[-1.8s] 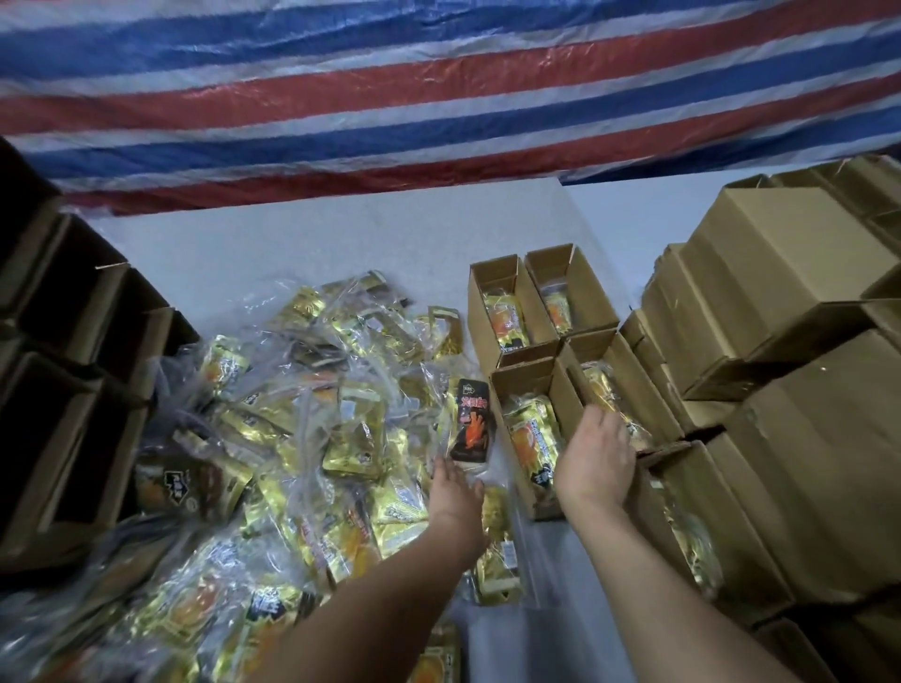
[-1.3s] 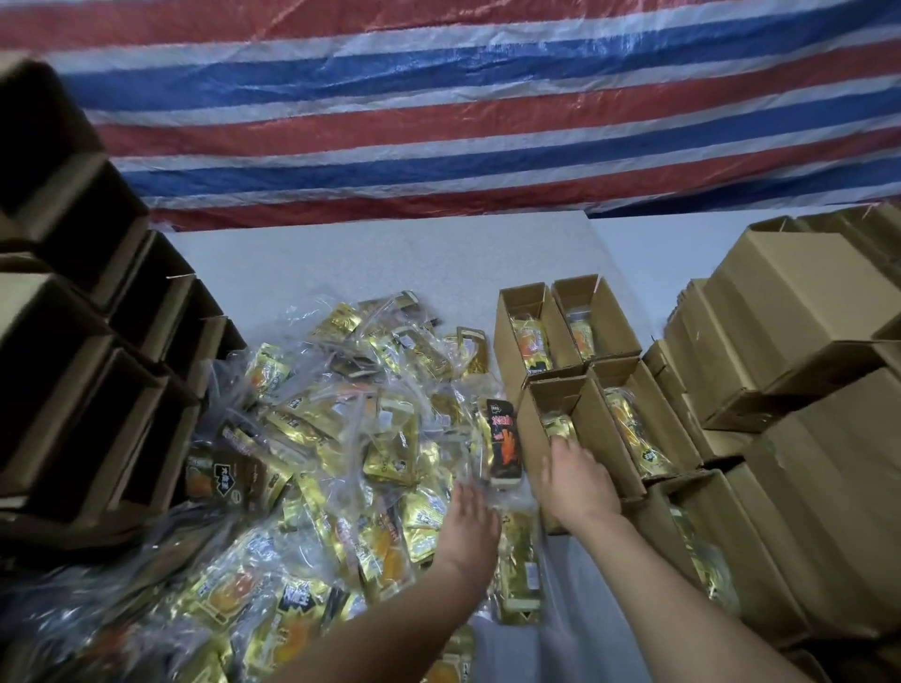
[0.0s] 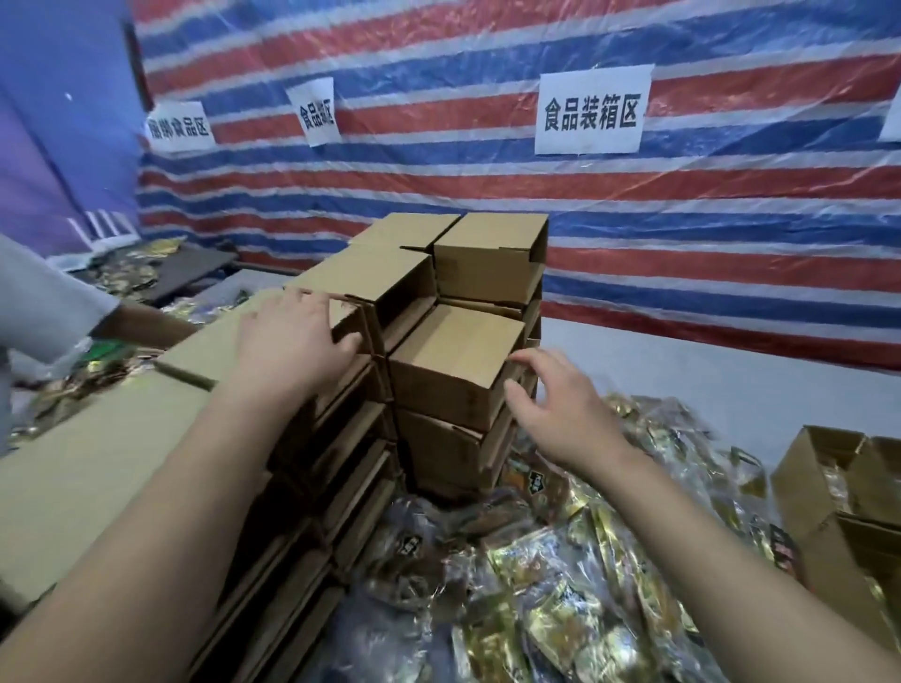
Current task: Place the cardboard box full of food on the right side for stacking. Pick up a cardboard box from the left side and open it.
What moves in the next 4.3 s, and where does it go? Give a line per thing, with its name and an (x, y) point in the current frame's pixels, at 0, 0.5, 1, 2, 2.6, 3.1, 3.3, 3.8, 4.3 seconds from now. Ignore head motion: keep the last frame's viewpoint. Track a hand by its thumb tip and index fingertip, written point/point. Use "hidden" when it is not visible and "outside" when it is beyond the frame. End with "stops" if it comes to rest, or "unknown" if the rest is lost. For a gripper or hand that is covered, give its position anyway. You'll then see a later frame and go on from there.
small open cardboard box: (99, 486) (101, 477) (370, 620) outside outside outside outside outside outside
clear bag of gold snack packets: hidden hidden hidden outside outside (438, 644) (454, 602) (653, 602) (809, 637)
left hand: (361, 327)/(320, 286) (162, 479)/(158, 403) (373, 508)/(401, 484) (513, 671)/(506, 681) outside (447, 626)/(452, 633) (442, 551)/(467, 582) (625, 515)/(653, 552) (725, 521)/(708, 506)
right hand: (504, 376)/(502, 353) (312, 418)/(308, 368) (438, 480)/(408, 495) outside (701, 677)/outside (699, 675)/outside outside (738, 571)/(671, 551) (771, 591)/(718, 545)

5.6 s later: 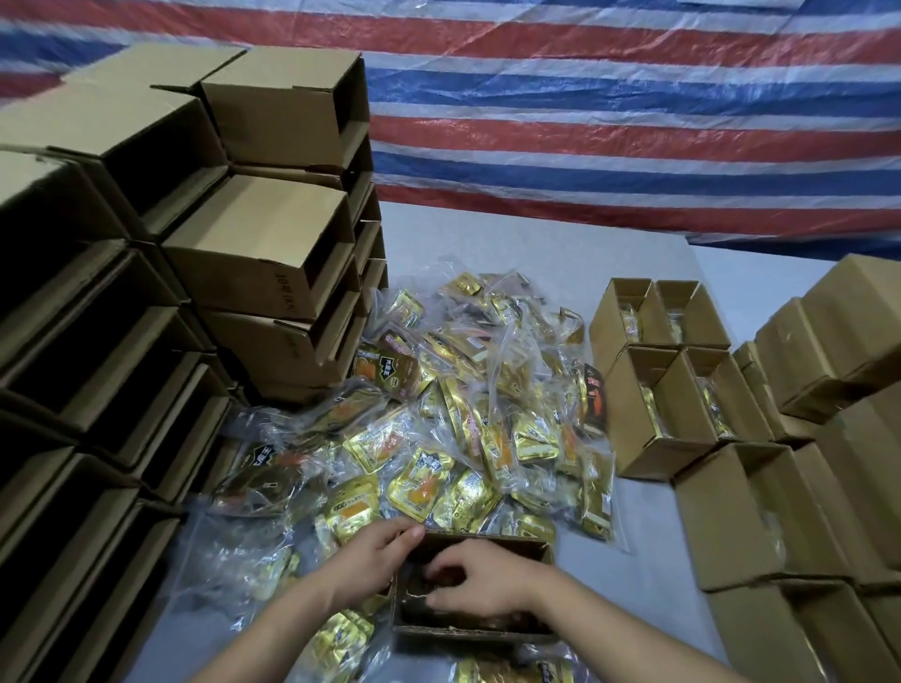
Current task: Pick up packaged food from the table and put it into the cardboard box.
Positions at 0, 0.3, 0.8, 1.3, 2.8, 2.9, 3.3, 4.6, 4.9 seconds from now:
small open cardboard box: (472, 591) (462, 616) (482, 585) (468, 558) (494, 605) (497, 620) (484, 648) (486, 664) (485, 668)
clear bag of gold snack packets: (472, 608) (434, 605) (493, 612) (493, 612) (493, 612) (493, 612) (493, 612) hidden hidden
clear bag of gold snack packets: (510, 670) (510, 670) (510, 670) (503, 680) (649, 446) (622, 456) (482, 599) (443, 647) (451, 651)
left hand: (423, 529)/(431, 550) (428, 544)/(440, 547) (432, 514)/(440, 530) (406, 492)/(416, 508) (437, 523)/(443, 543) (443, 535)/(447, 556) (433, 564)/(446, 574) (443, 584)/(453, 595) (443, 585)/(447, 606)
right hand: (426, 593)/(426, 580) (431, 608)/(445, 639) (491, 501)/(491, 524) outside/(481, 639) (659, 435)/(584, 434) (632, 455)/(559, 451) (496, 635)/(462, 590) (460, 674)/(451, 640) (464, 667)/(479, 648)

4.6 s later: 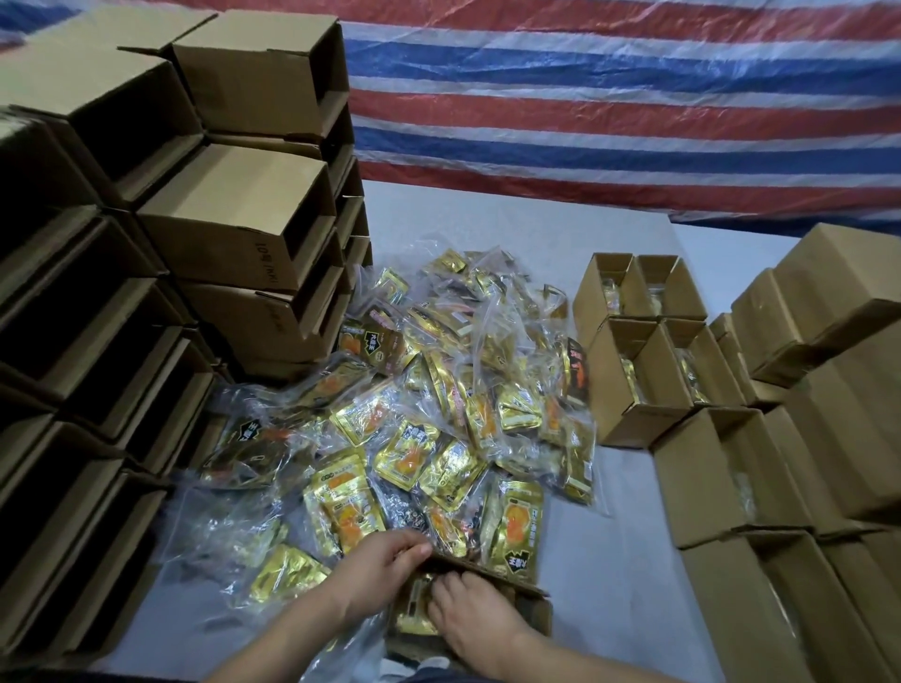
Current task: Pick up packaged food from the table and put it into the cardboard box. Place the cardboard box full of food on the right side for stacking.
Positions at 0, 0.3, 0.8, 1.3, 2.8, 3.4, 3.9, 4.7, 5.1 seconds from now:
small open cardboard box: (469, 613) (469, 616) (463, 611) (463, 610) (669, 479) (691, 469) (667, 476) stops
small open cardboard box: (39, 197) (39, 197) (39, 197) (39, 197) (39, 197) (39, 197) (39, 197) outside outside
clear bag of gold snack packets: (429, 606) (437, 607) (436, 606) (672, 480) stops
left hand: (428, 544)/(438, 554) (428, 545)/(432, 564) (417, 542)/(427, 556) (421, 540)/(429, 556) (644, 417)/(635, 430) (630, 374)/(632, 386) (412, 374)/(426, 383) (20, 165)/outside outside
right hand: (446, 628)/(437, 599) (449, 618)/(463, 602) (454, 631)/(478, 639) (449, 574)/(462, 592) (723, 486)/(715, 485) (670, 395)/(677, 403) (522, 380)/(530, 399) (183, 185)/(185, 165) (143, 154)/(138, 121)

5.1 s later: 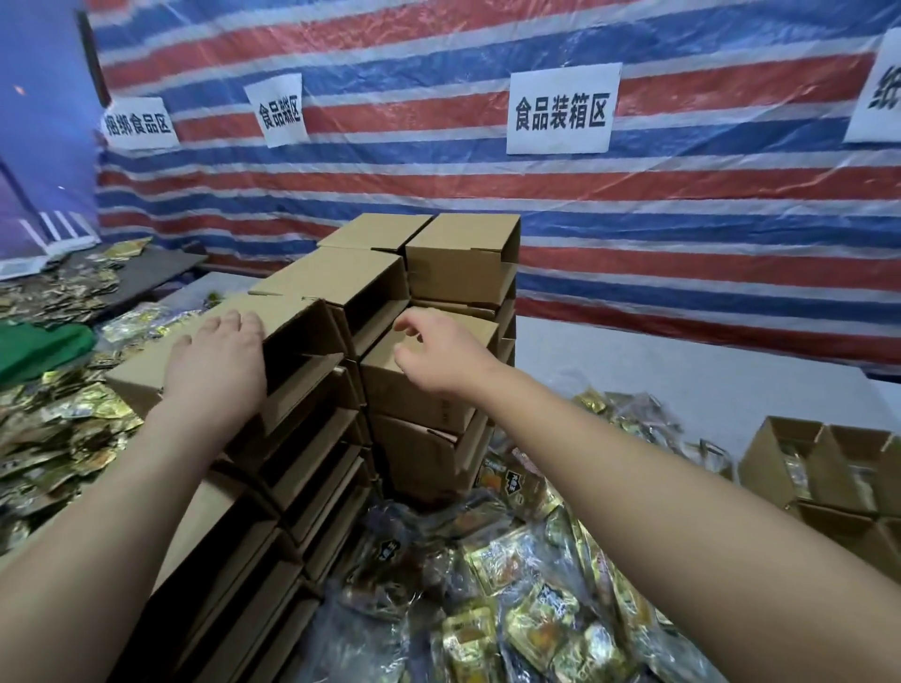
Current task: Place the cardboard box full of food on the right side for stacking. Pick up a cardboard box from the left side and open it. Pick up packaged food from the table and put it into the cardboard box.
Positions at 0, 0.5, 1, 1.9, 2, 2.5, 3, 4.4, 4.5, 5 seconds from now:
small open cardboard box: (225, 369) (477, 411) outside outside outside outside outside outside outside outside
clear bag of gold snack packets: (634, 599) (634, 599) (634, 599) (634, 599) (634, 599) (634, 599) (634, 599) (664, 565) (674, 556) outside
left hand: (237, 354)/(246, 319) (460, 343)/(475, 329) (617, 647)/(607, 660) outside outside outside (586, 645)/(583, 664) (664, 563)/(655, 577) (688, 566)/(671, 573) outside
right hand: (393, 343)/(390, 316) (518, 335)/(518, 344) outside outside outside outside outside (658, 517)/(635, 524) (656, 513)/(638, 523) outside

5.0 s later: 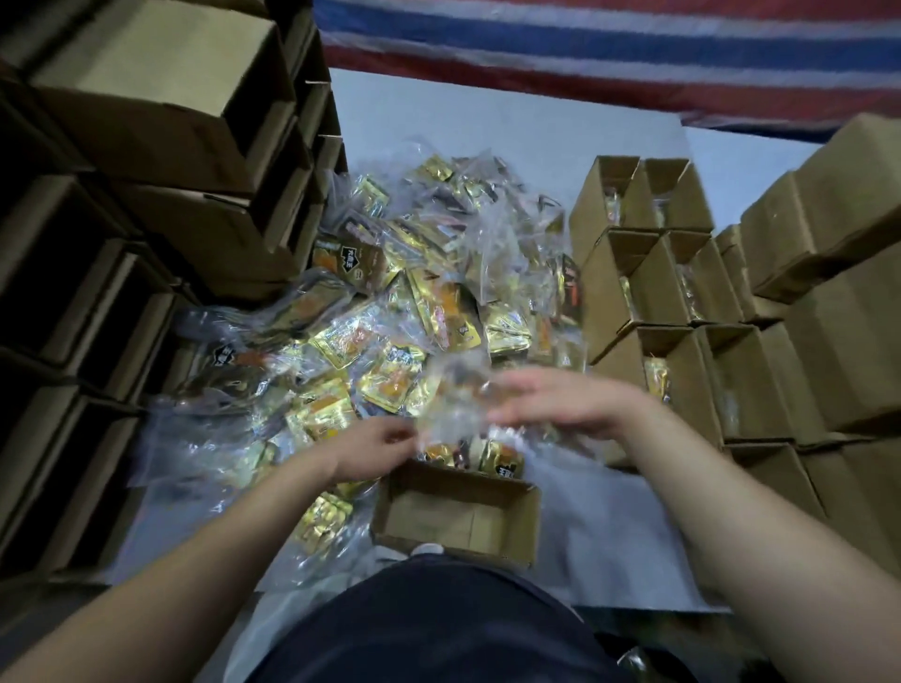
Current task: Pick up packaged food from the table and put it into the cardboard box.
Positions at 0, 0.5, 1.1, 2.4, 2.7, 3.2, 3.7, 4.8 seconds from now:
clear bag of gold snack packets: (472, 399) (416, 509) (424, 522) (454, 527) (454, 527) (454, 527) (454, 527) hidden
clear bag of gold snack packets: (324, 415) (324, 415) (324, 415) (341, 431) (340, 433) (364, 328) (514, 303) (418, 505)
left hand: (426, 439)/(423, 444) (409, 439)/(417, 475) (414, 446)/(414, 486) (363, 407)/(300, 403) (368, 426)/(308, 418) (374, 313)/(336, 280) (512, 216)/(477, 226) (401, 445)/(404, 476)
right hand: (479, 420)/(458, 405) (411, 536)/(415, 499) (435, 527)/(441, 542) (473, 401)/(473, 424) (477, 418)/(469, 438) (427, 322)/(429, 317) (503, 212)/(458, 238) (415, 539)/(406, 478)

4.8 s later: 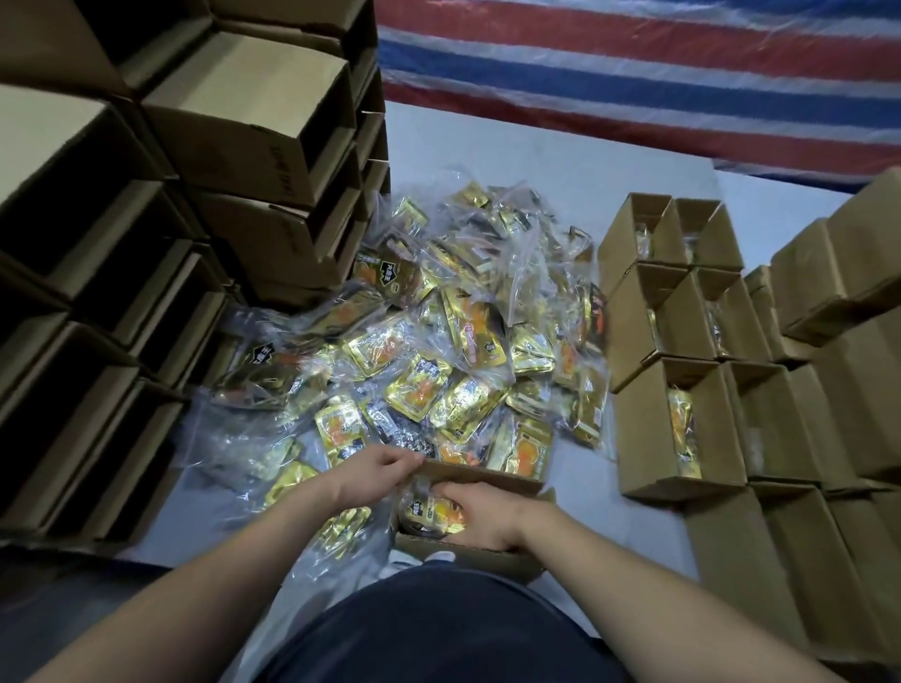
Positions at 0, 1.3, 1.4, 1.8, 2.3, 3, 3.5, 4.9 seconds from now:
small open cardboard box: (472, 517) (476, 530) (477, 531) (488, 543) (625, 553) (711, 568) (709, 567) hidden
clear bag of gold snack packets: (436, 513) (456, 537) (456, 537) (456, 537) (456, 537) (456, 537) (456, 537) hidden
left hand: (426, 451)/(425, 482) (431, 466)/(435, 487) (432, 466)/(435, 487) (445, 464)/(449, 474) (599, 491)/(579, 487) (688, 515)/(678, 527) (694, 507)/(677, 519) (370, 263)/(384, 263)
right hand: (432, 545)/(426, 485) (458, 512)/(467, 533) (464, 489)/(456, 473) (498, 500)/(490, 501) (660, 524)/(660, 531) (715, 543)/(737, 491) (718, 527)/(731, 494) (453, 328)/(443, 320)

